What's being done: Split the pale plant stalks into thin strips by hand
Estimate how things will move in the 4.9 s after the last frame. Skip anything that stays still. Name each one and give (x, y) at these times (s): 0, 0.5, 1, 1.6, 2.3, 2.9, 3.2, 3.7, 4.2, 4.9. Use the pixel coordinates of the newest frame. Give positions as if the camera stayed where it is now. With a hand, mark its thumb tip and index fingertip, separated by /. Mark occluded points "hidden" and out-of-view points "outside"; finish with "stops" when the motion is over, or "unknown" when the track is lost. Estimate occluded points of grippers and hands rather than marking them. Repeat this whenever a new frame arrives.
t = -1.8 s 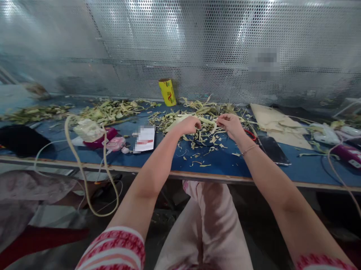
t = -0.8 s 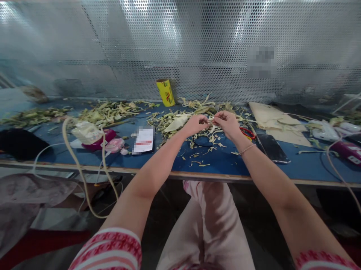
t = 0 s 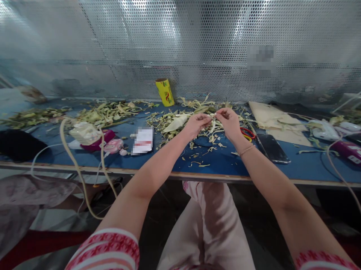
small pale plant stalk piece: (213, 115) (212, 116) (209, 118) (208, 116) (206, 120) (205, 120) (205, 120) (208, 120) (210, 115) (210, 120)
right hand: (215, 114)/(216, 113) (212, 116)/(214, 116) (211, 118)/(213, 117) (209, 121)/(211, 114) (211, 121)/(209, 123) (212, 124)/(210, 125) (212, 122)/(210, 123) (213, 122)/(211, 124) (209, 120)/(213, 122) (213, 121)/(210, 123)

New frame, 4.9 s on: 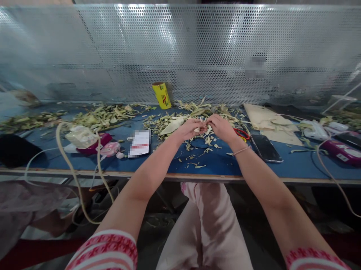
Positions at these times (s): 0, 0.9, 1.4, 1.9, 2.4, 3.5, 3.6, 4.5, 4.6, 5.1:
left hand: (208, 122)/(205, 125) (205, 125)/(204, 124) (206, 125)/(206, 123) (204, 122)/(207, 123) (184, 118)/(176, 110) (207, 121)/(206, 128) (207, 123)/(205, 128) (205, 121)/(203, 122) stops

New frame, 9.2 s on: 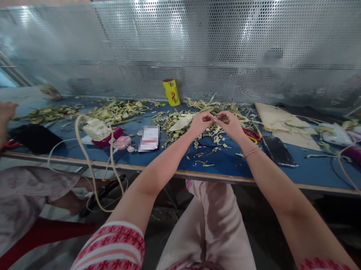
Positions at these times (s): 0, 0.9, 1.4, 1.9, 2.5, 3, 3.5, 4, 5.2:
right hand: (214, 120)/(216, 117) (215, 122)/(215, 119) (217, 120)/(215, 122) (216, 120)/(217, 122) (219, 117)/(218, 119) (218, 118)/(217, 119) (216, 119)/(218, 121) (221, 117)/(219, 119) (217, 120)/(217, 120)

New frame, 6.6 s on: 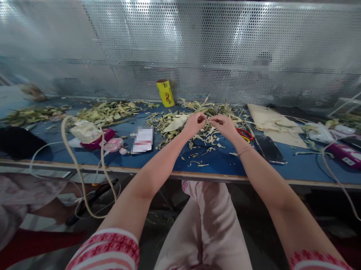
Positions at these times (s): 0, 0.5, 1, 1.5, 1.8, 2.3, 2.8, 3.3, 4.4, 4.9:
left hand: (205, 121)/(206, 120) (208, 123)/(208, 120) (210, 125)/(209, 121) (210, 124)/(209, 124) (209, 125)/(208, 124) (213, 121)/(208, 123) (211, 124)/(208, 123) (211, 124)/(207, 125) (211, 126)/(206, 123) (210, 128)/(205, 124)

